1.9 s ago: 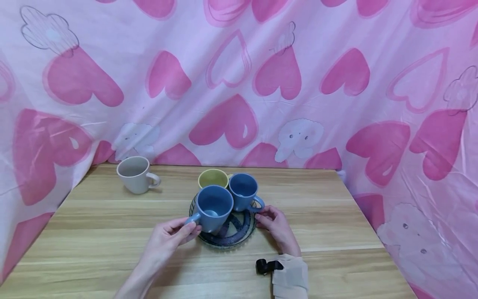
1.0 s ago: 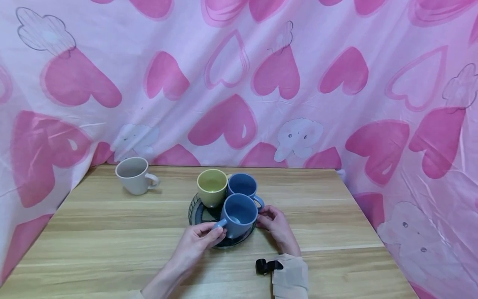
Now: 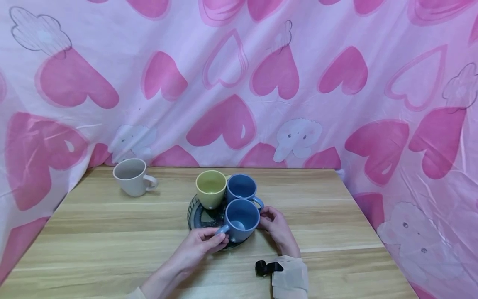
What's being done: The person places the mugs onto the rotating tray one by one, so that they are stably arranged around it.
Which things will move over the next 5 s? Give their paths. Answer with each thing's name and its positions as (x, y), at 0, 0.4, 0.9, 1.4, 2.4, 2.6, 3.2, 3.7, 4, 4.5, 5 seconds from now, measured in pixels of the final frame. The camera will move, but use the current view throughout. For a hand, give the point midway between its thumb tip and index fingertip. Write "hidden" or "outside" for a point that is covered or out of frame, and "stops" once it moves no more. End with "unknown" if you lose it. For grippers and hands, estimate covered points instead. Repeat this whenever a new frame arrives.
left hand: (227, 237) (222, 239) (225, 238) (225, 236) (206, 207) (197, 197) (169, 184) (153, 186) stops

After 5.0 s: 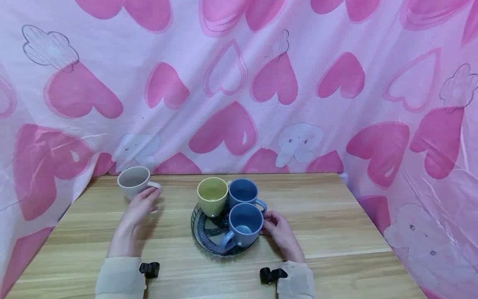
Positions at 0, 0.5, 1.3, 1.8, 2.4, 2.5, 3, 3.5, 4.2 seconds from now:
beige mug: (135, 182) (136, 183) (132, 187) (132, 187) (128, 192) (128, 192) (128, 192) (128, 197) (137, 194)
left hand: (158, 189) (157, 194) (141, 205) (129, 205) (104, 210) (103, 210) (104, 210) (100, 209) (106, 202)

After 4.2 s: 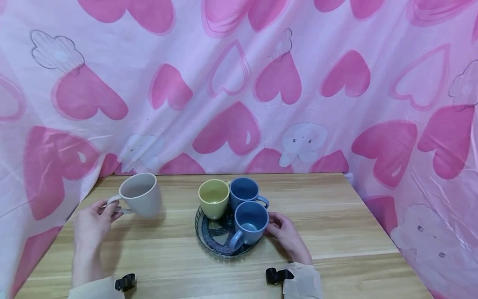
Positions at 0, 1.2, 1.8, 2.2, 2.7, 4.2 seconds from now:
beige mug: (141, 194) (181, 215) (195, 217) (203, 219) (211, 222) (217, 227)
left hand: (112, 202) (155, 216) (170, 217) (179, 218) (187, 220) (197, 218)

